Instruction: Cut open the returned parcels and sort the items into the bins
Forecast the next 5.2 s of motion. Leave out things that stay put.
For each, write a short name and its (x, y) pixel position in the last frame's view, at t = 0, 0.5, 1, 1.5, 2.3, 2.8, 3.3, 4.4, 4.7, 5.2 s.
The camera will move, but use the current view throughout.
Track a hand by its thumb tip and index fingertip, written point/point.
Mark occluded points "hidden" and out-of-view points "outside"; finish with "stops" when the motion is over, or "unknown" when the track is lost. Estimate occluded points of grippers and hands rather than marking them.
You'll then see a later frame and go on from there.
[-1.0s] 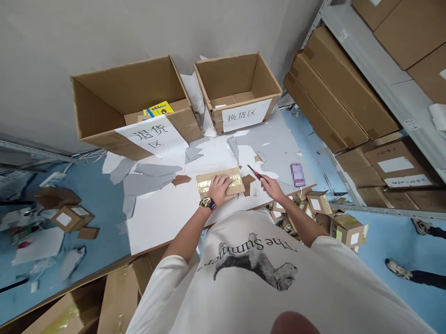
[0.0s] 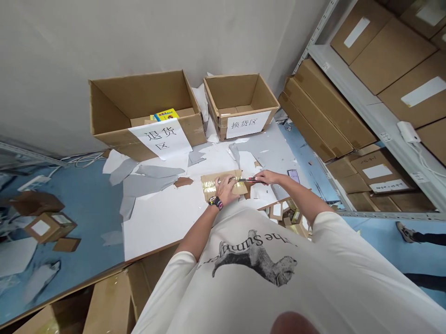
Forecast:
left hand: (238, 195)/(239, 183) (239, 196)/(239, 184) (243, 193)/(238, 183) (242, 193)/(238, 185) (242, 195)/(238, 186) (241, 187)/(238, 185) stops
right hand: (254, 180)/(255, 184) (254, 183)/(258, 186) (260, 182)/(259, 187) (256, 182)/(253, 185) (253, 183)/(248, 183) (263, 183)/(258, 185) (256, 185)/(253, 186) (256, 182)/(255, 185) stops

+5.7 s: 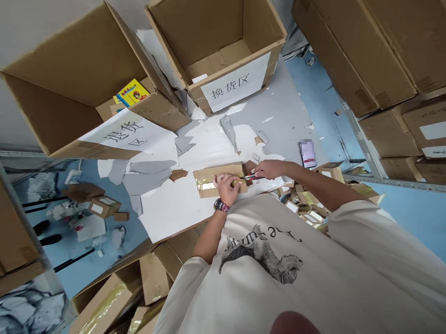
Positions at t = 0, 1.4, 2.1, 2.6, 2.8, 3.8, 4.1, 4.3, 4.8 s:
small taped cardboard parcel: (220, 179) (220, 178) (218, 182) (219, 176) (220, 176) (221, 176) (229, 181) (235, 179) (240, 171)
red and black utility knife: (251, 177) (263, 181) (245, 166) (247, 162) (247, 161) (261, 163) (247, 171) (210, 191) (198, 197)
left hand: (240, 180)/(240, 181) (241, 189)/(239, 177) (237, 194)/(237, 192) (243, 185)/(242, 184) (245, 185)/(242, 187) (208, 183)/(198, 173) (219, 187)/(214, 177) (220, 190)/(218, 179) (200, 198)/(205, 191)
right hand: (256, 175)/(260, 179) (265, 180)/(264, 184) (237, 176)/(240, 165) (239, 173)/(242, 163) (240, 170)/(243, 161) (260, 163)/(258, 157) (245, 174)/(247, 157) (223, 193)/(213, 184) (231, 187)/(224, 176)

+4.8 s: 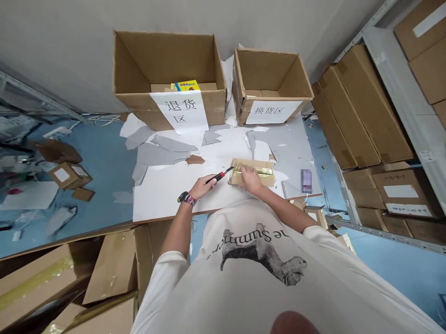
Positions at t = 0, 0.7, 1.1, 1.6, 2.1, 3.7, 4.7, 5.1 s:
red and black utility knife: (218, 176) (209, 178) (201, 179) stops
left hand: (218, 179)/(219, 179) (212, 177)/(214, 180) (203, 189)/(198, 179) (238, 175)/(233, 166) (237, 168)/(237, 169) unknown
right hand: (240, 184)/(239, 172) (245, 177)/(244, 174) (253, 182)/(255, 169) (267, 173)/(272, 166) (273, 170)/(271, 173) (266, 170)/(269, 166) (252, 179)/(251, 174) (256, 172)/(252, 161)

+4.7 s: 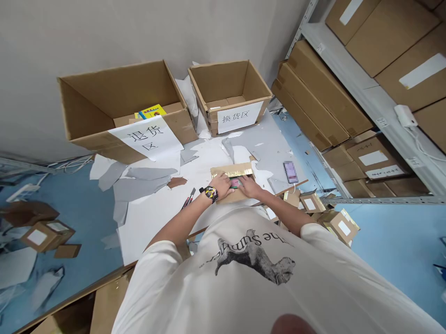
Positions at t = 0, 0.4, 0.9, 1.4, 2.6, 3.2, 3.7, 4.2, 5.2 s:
small taped cardboard parcel: (233, 182) (230, 179) (229, 179) (233, 182) (233, 182) (233, 182) (231, 178) (231, 180) (211, 153)
red and black utility knife: (188, 200) (188, 200) (188, 200) (188, 200) (203, 188) (192, 174) (182, 193) (177, 201) (177, 201)
green product box: (235, 184) (235, 184) (235, 184) (235, 184) (235, 184) (235, 184) (235, 184) (230, 180) (236, 170)
left hand: (233, 190)/(230, 188) (215, 191)/(225, 183) (214, 182)/(207, 167) (212, 180)/(210, 170) (207, 192)/(204, 190) (195, 180)/(191, 176) (185, 194)/(180, 188) (225, 199)/(223, 193) (207, 174)/(208, 166)
right hand: (238, 185)/(237, 180) (240, 178)/(234, 168) (239, 177)/(235, 169) (226, 175)/(218, 165) (228, 175)/(219, 166) (229, 174)/(221, 168) (229, 173)/(224, 162) (231, 185)/(219, 181) (236, 178)/(242, 162)

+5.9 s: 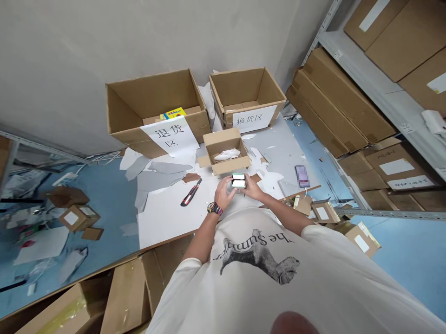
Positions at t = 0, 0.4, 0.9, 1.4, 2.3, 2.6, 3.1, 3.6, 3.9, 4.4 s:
green product box: (238, 181) (239, 182) (238, 183) (236, 179) (239, 181) (239, 182) (239, 185) (235, 182) (229, 180) (227, 184)
left hand: (235, 188)/(234, 179) (235, 188)/(237, 185) (232, 187)/(237, 186) (237, 188)/(236, 184) (240, 190)/(236, 173) (235, 192)/(235, 178) (237, 195)/(235, 181) (233, 192)/(231, 180) (225, 188)/(223, 178) (220, 186)/(220, 190)
right hand: (238, 190)/(239, 176) (246, 180)/(243, 182) (242, 181)/(237, 177) (239, 181)/(236, 180) (245, 181)/(239, 182) (247, 186)/(238, 183) (245, 186)/(236, 184) (242, 182)/(236, 179) (239, 177)/(235, 176) (234, 184)/(230, 176)

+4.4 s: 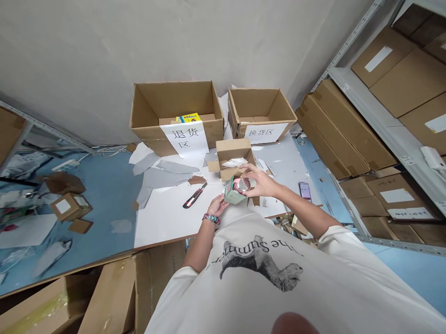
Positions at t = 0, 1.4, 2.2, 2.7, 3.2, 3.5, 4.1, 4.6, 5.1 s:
green product box: (235, 190) (219, 198) (219, 198) (219, 198) (233, 193) (231, 195) (240, 196) (242, 196) (235, 196)
pink bottle: (242, 185) (243, 178) (243, 178) (243, 181) (265, 178) (269, 181) (263, 179) (263, 184) (251, 187)
left hand: (225, 193)/(223, 196) (233, 186)/(243, 185) (234, 197)/(232, 184) (235, 196)/(235, 184) (236, 204)/(241, 191) (242, 198)/(246, 188) (242, 193)/(247, 192) (246, 199)/(249, 190) (242, 201)/(240, 188)
right hand: (243, 191)/(240, 182) (252, 168)/(253, 146) (250, 177)/(246, 168) (249, 176)/(245, 164) (266, 177)/(270, 169) (270, 181)/(274, 175) (265, 180)/(271, 172) (264, 186)/(270, 178) (249, 195)/(255, 179)

